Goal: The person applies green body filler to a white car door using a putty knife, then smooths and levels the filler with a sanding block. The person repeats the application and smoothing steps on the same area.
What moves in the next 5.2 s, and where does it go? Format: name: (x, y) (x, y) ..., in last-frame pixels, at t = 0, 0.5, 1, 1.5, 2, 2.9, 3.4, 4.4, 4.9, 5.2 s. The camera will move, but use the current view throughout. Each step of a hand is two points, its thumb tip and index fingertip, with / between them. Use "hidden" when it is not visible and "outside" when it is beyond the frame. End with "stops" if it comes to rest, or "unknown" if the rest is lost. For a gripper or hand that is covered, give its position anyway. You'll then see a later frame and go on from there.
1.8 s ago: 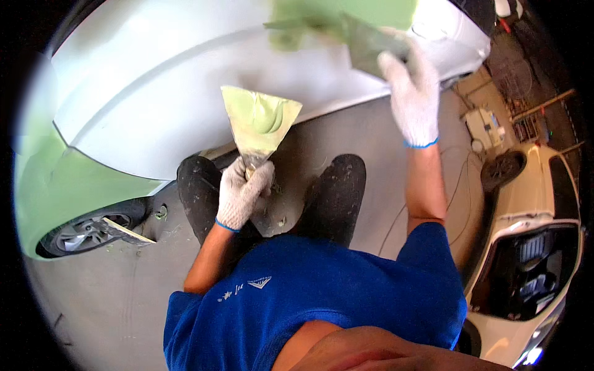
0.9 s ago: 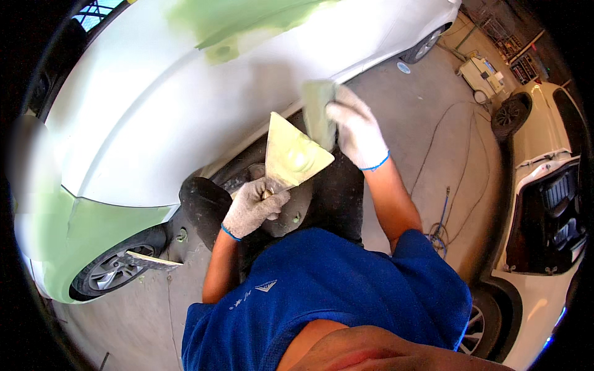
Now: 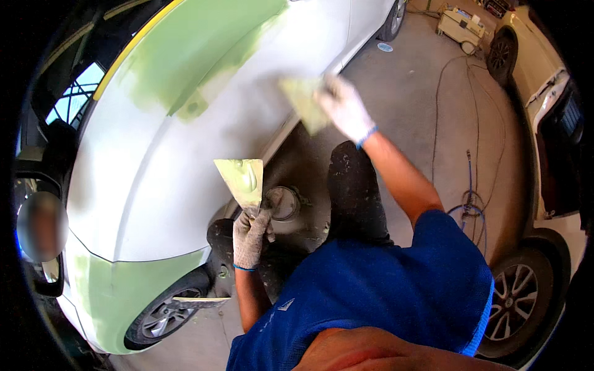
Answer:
putty knife with green filler: (244, 184) (236, 189) (242, 184) (248, 136) (236, 167) (251, 162) (267, 198) (266, 207) stops
small flat filler spreader: (306, 102) outside outside (268, 92) (301, 0) (248, 100) (290, 167) (288, 206) stops
left hand: (266, 211)/(266, 218) (259, 214)/(262, 226) (263, 213)/(264, 219) (263, 168)/(261, 175) (260, 193)/(261, 201) (269, 191)/(270, 196) (283, 214)/(281, 221) (288, 212)/(286, 217) (200, 301)/(197, 311) (194, 287)/(194, 294)
right hand: (315, 91)/(316, 79) outside (297, 5)/outside (290, 105)/(276, 91) (310, 3)/outside (294, 86)/(286, 68) (299, 152)/(297, 148) (300, 197)/(304, 194) (321, 215)/(322, 209) (324, 252)/(322, 246)

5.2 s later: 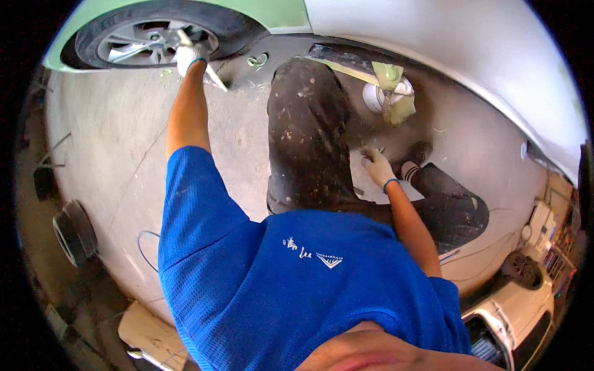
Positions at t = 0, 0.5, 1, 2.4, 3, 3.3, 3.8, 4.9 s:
long dark flexible leveling blade: (202, 63) (196, 130) (285, 147) (517, 211) (547, 129) (552, 94) (548, 71) (552, 67)
small low stool: (357, 192) (344, 177) hidden hidden hidden hidden hidden hidden
left hand: (200, 44)/(189, 52) (203, 134)/(195, 136) (269, 152)/(264, 149) (407, 200)/(402, 189) (499, 115)/(529, 115) (524, 70)/(547, 83) (525, 48)/(552, 65) (521, 36)/(553, 57)
right hand: (362, 161)/(363, 153) (328, 170)/(328, 164) (376, 172)/(376, 167) (555, 224)/(556, 198) (553, 150)/(548, 132) (563, 126)/(574, 128) (574, 119)/(575, 113) unknown

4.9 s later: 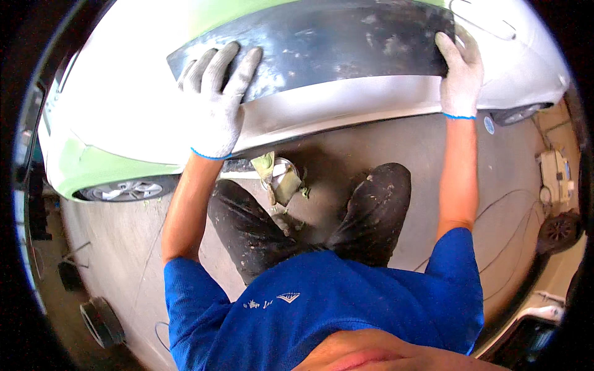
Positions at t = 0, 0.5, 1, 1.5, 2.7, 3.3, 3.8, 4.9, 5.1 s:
long dark flexible leveling blade: (316, 44) (341, 36) (342, 34) (337, 34) (312, 41) (321, 35) (331, 33) (330, 32) (326, 33)

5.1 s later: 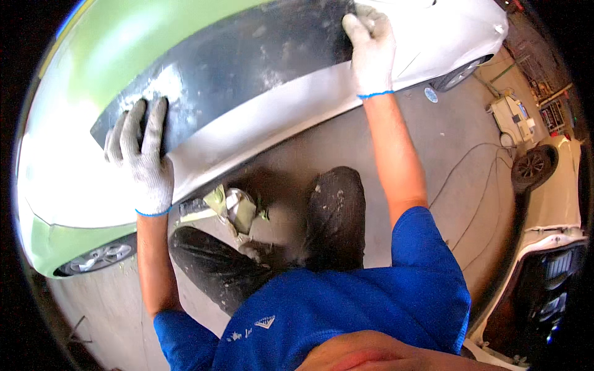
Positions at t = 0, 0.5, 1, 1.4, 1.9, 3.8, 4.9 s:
long dark flexible leveling blade: (227, 63) (231, 78) (236, 95) (224, 76) (225, 68) (227, 62) (221, 70)
left hand: (141, 145)/(162, 98) (148, 145)/(170, 102) (164, 170)/(179, 122) (149, 148)/(168, 102) (147, 151)/(165, 103) (150, 154)/(166, 101) (155, 146)/(170, 100)
right hand: (346, 19)/(355, 8) (352, 26)/(359, 17) (353, 42)/(357, 32) (354, 28)/(360, 18) (352, 25)/(358, 15) (350, 20)/(356, 10) (353, 20)/(359, 12)

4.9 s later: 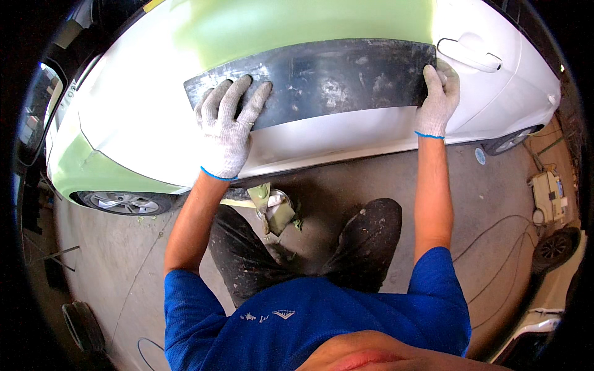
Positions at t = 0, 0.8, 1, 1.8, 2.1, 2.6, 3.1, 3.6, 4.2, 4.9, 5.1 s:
long dark flexible leveling blade: (316, 79) (318, 91) (321, 99) (322, 77) (322, 78) (320, 80) (325, 106) (320, 76) stops
left hand: (236, 121)/(268, 86) (234, 128)/(269, 94) (231, 136)/(270, 99) (229, 122)/(266, 85) (230, 122)/(267, 85) (232, 122)/(268, 86) (234, 144)/(271, 108) (224, 125)/(260, 85) (225, 122)/(261, 83) (232, 120)/(263, 86) (233, 119)/(263, 87)
right hand: (428, 68)/(434, 62) (423, 75)/(431, 69) (422, 77)/(429, 72) (426, 69)/(433, 62) (426, 68)/(433, 62) (424, 69)/(432, 63) (424, 86)/(430, 80) (425, 68)/(431, 62) (424, 66)/(430, 59) (420, 67)/(432, 62) (412, 63)/(428, 59)

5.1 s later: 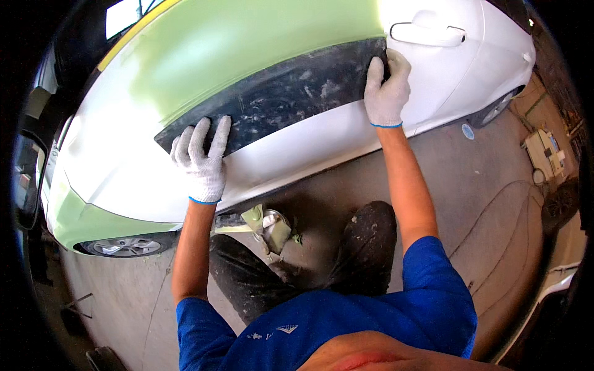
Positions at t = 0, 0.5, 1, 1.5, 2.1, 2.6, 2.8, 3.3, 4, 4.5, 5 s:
long dark flexible leveling blade: (276, 96) (277, 108) (282, 121) (274, 100) (271, 97) (273, 99) (269, 99) (271, 99) (274, 110) (271, 106) (271, 101)
left hand: (207, 154)/(227, 120) (202, 167)/(226, 128) (197, 178)/(227, 135) (198, 162)/(221, 120) (199, 158)/(221, 118) (205, 153)/(226, 117) (204, 156)/(225, 118) (206, 156)/(226, 117) (204, 165)/(228, 126) (196, 168)/(219, 127) (196, 164)/(219, 121)
right hand: (373, 59)/(389, 51) (383, 69)/(392, 61) (386, 68)/(389, 58) (374, 60)/(386, 47) (373, 56)/(385, 44) (378, 55)/(389, 42) (377, 55)/(387, 42) (377, 55)/(387, 43) (376, 63)/(384, 53) (375, 60)/(385, 48) (372, 59)/(385, 46)

